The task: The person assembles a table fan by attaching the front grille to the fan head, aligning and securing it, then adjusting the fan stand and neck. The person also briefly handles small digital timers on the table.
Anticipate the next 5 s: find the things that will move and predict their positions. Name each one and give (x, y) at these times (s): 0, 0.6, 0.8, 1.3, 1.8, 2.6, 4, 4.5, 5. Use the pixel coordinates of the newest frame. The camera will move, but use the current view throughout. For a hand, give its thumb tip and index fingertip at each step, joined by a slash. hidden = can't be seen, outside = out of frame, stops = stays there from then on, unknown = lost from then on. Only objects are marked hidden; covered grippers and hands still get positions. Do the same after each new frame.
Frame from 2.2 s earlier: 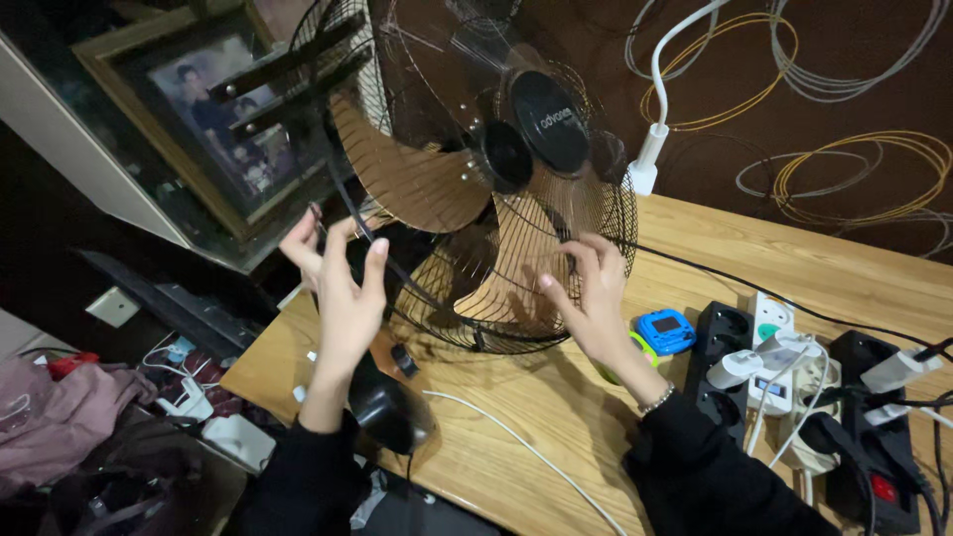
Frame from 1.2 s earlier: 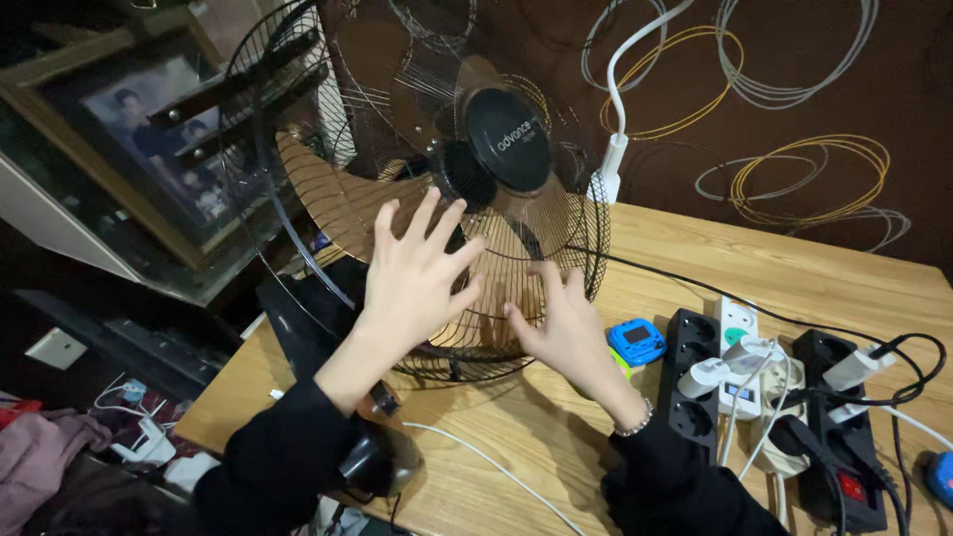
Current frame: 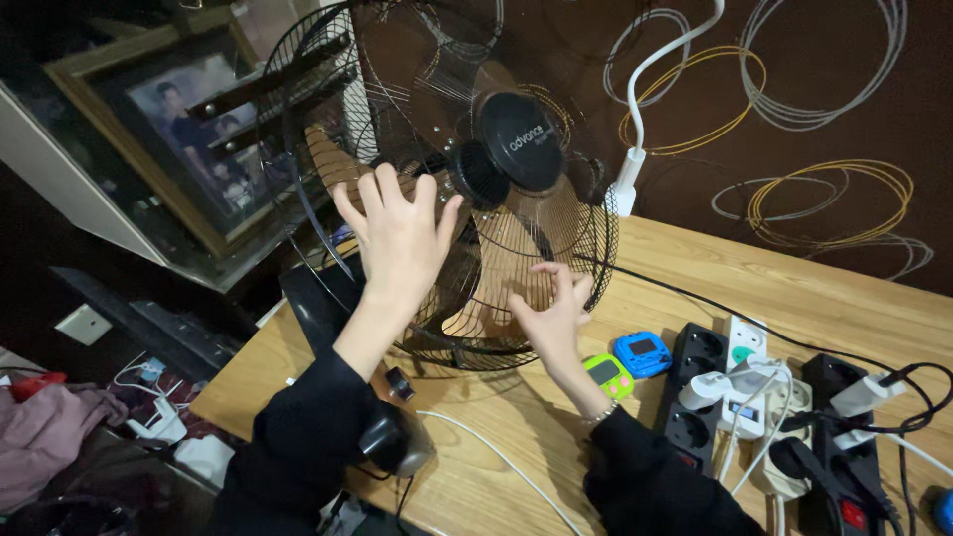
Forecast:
black wire front fan grille: (465, 171) (467, 163) (465, 162) (466, 157) (458, 171) (446, 183) stops
black table fan with copper blades: (439, 216) (443, 212) (444, 211) (447, 205) (436, 211) (426, 222) (422, 228) stops
left hand: (455, 197)/(422, 187) (454, 185)/(426, 187) (451, 180)/(419, 186) (447, 167)/(400, 171) (329, 204)/(296, 191) (362, 312)/(311, 269) (368, 325)/(325, 289) (366, 332)/(320, 290) (368, 329)/(316, 283)
right hand: (515, 300)/(536, 273) (517, 291)/(531, 281) (515, 296)/(529, 287) (500, 290)/(513, 285) (473, 318)/(497, 284) (454, 363)/(482, 303) (454, 375)/(464, 316) stops

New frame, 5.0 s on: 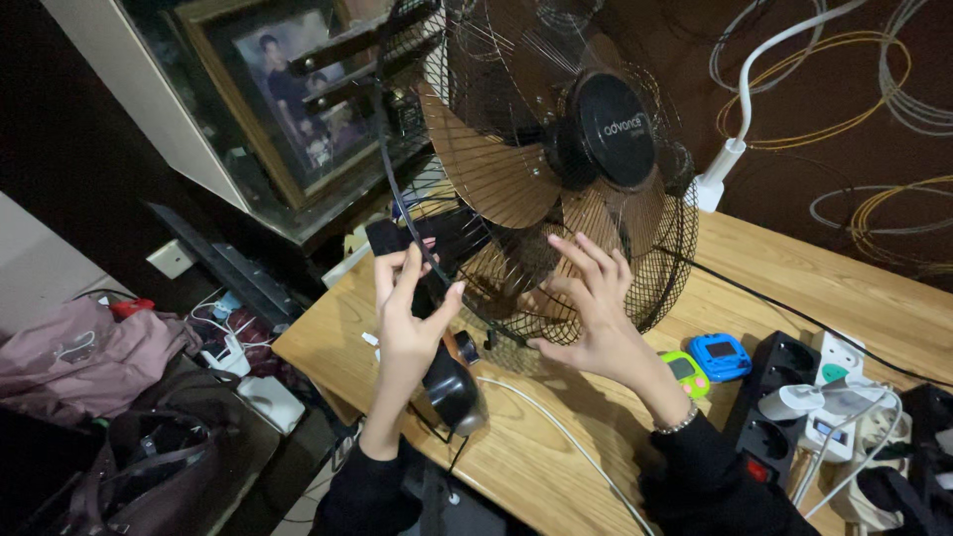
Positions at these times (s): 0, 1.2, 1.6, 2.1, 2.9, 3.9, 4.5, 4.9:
left hand: (461, 286)/(420, 235) (460, 289)/(422, 238) (460, 287)/(425, 237) (466, 290)/(427, 238) (462, 315)/(476, 296) (483, 329)/(486, 318) (475, 333)/(484, 319) (473, 329)/(481, 318)
right hand: (533, 345)/(548, 287) (484, 354)/(511, 284) (484, 354)/(508, 288) (487, 350)/(511, 292) (507, 338)/(510, 290) stops

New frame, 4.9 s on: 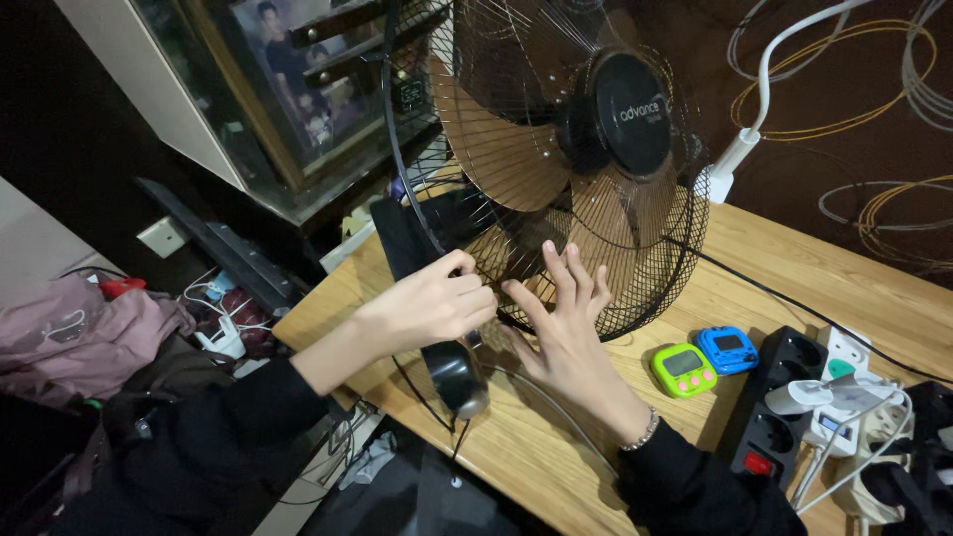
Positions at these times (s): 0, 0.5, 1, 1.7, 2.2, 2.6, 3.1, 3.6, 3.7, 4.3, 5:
black table fan with copper blades: (532, 179) (529, 187) (526, 185) (514, 192) (517, 192) (517, 186) (521, 180) (525, 182) (525, 186) (527, 186) (533, 188)
left hand: (473, 318)/(481, 307) (464, 328)/(470, 317) (460, 274)/(451, 270) (529, 365)/(527, 350) (394, 185)/(393, 155) (409, 164)/(443, 135) (427, 183)/(428, 138) (427, 185)/(434, 133) (422, 191)/(438, 137) (428, 183)/(435, 125) (439, 188)/(443, 119)
right hand: (502, 332)/(506, 285) (499, 331)/(505, 280) (504, 328)/(519, 281) (456, 240)/(467, 193) (475, 243)/(461, 204) (478, 240)/(459, 203) (478, 244)/(456, 202) (473, 240)/(454, 201) (473, 242)/(453, 199) (477, 238)/(456, 192) (472, 231)/(461, 197)

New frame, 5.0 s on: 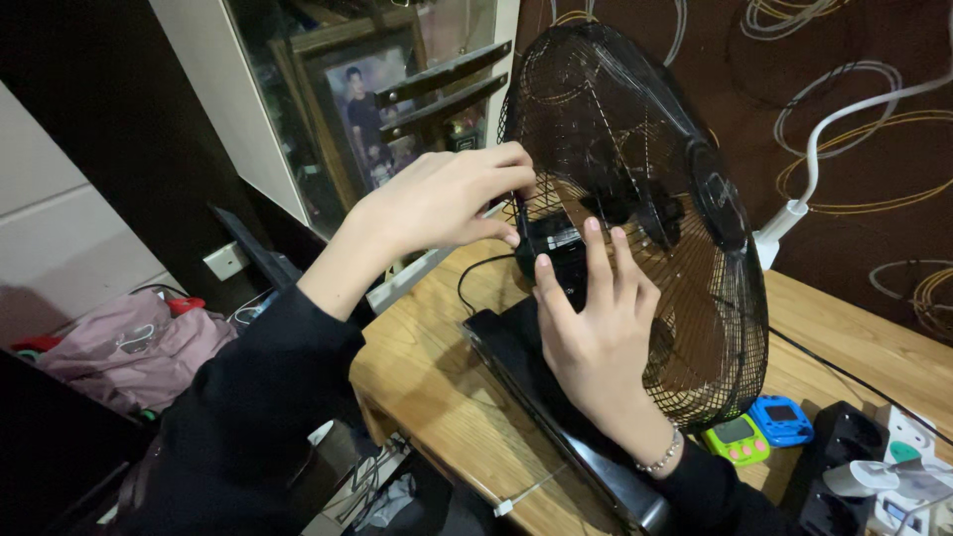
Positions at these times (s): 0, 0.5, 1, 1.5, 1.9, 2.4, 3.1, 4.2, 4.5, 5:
black wire front fan grille: (652, 217) (656, 223) (686, 212) (685, 219) (691, 224) (691, 228) (661, 224) (621, 231) (628, 231) (617, 220)
black table fan with copper blades: (610, 253) (615, 259) (639, 252) (641, 255) (648, 255) (651, 259) (618, 257) (570, 257) (577, 256) (575, 245)
left hand: (518, 246)/(528, 184) (522, 233)/(527, 176) (577, 286)/(595, 260) (666, 413)/(676, 391) (659, 407)/(672, 389) (673, 409)/(682, 390) (695, 533)/(662, 470) (508, 392)/(493, 377) (558, 423)/(532, 401) (615, 430)/(641, 419)
right hand: (544, 289)/(540, 256) (551, 275)/(551, 241) (603, 352)/(620, 275) (694, 434)/(727, 348) (675, 419)/(731, 352) (676, 417)/(730, 354) (687, 411)/(704, 351) (513, 411)/(513, 354) (624, 446)/(599, 384) (680, 431)/(696, 355)

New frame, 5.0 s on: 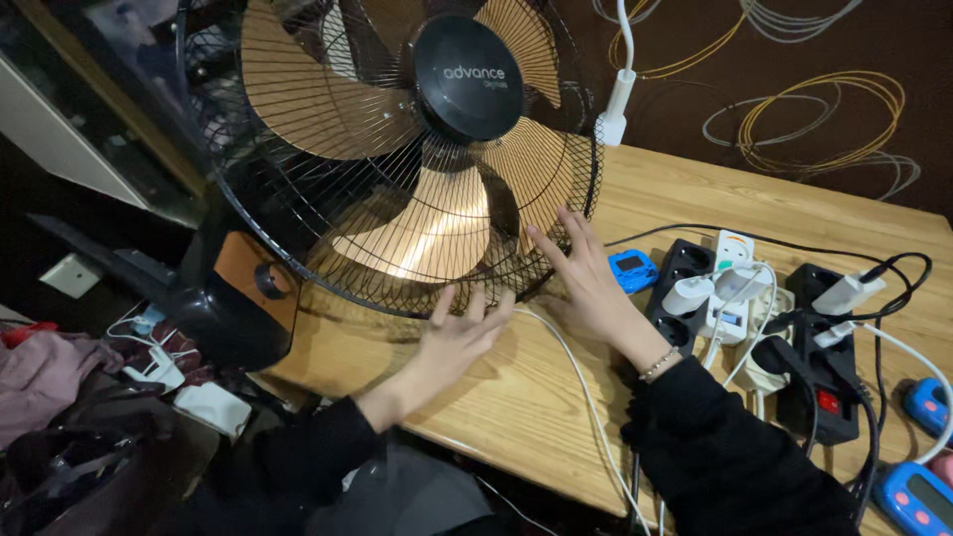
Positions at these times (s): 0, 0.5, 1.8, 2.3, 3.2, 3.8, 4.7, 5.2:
black wire front fan grille: (429, 107) (433, 93) (419, 83) (400, 84) (363, 77) (387, 95) (385, 115) (382, 113)
black table fan with copper blades: (395, 146) (401, 131) (383, 121) (364, 115) (340, 112) (354, 124) (363, 145) (359, 143)
left hand: (487, 320)/(506, 303) (492, 332)/(490, 313) (481, 279)/(505, 255) (460, 296)/(454, 248) (409, 295)/(386, 247) (401, 325)/(405, 260) (449, 328)/(454, 254) (469, 311)/(452, 262)
right hand: (539, 302)/(530, 227) (531, 300)/(536, 217) (519, 279)/(515, 212) (491, 271)/(475, 206) (509, 240)/(450, 235) (492, 279)/(456, 269) (498, 284)/(455, 278) (502, 295)/(465, 276)

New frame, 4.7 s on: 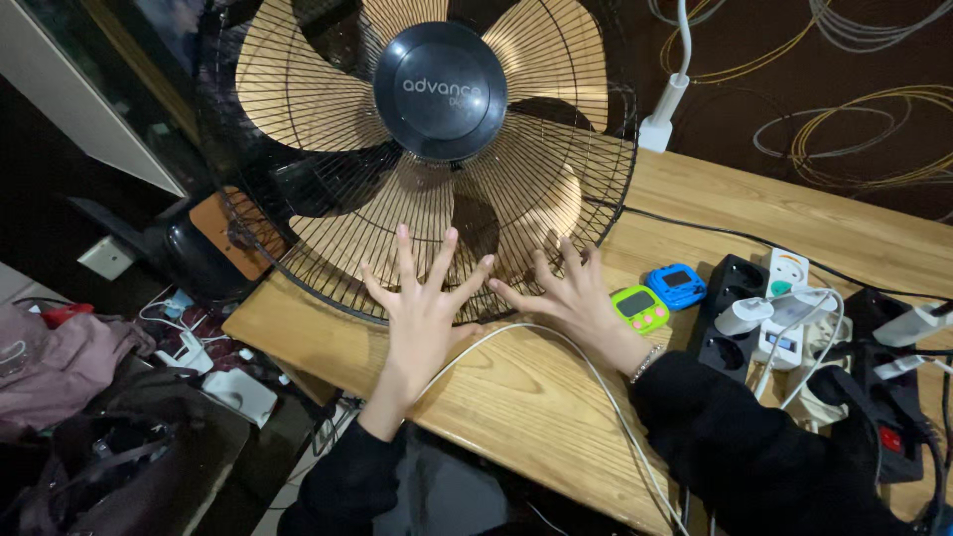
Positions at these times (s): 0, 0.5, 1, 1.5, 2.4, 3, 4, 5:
black wire front fan grille: (429, 116) (426, 114) (421, 108) (413, 102) (413, 121) (405, 115) (407, 117) (415, 113)
left hand: (483, 333)/(493, 259) (504, 316)/(489, 267) (499, 312)/(492, 273) (482, 311)/(467, 265) (567, 299)/(576, 255) (563, 289)/(601, 236) stops
right hand: (533, 290)/(491, 283) (537, 301)/(501, 281) (612, 213)/(606, 197) (609, 207)/(604, 199) (584, 272)/(583, 262) (606, 262)/(606, 245) (596, 274)/(602, 257) (594, 275)/(607, 250)

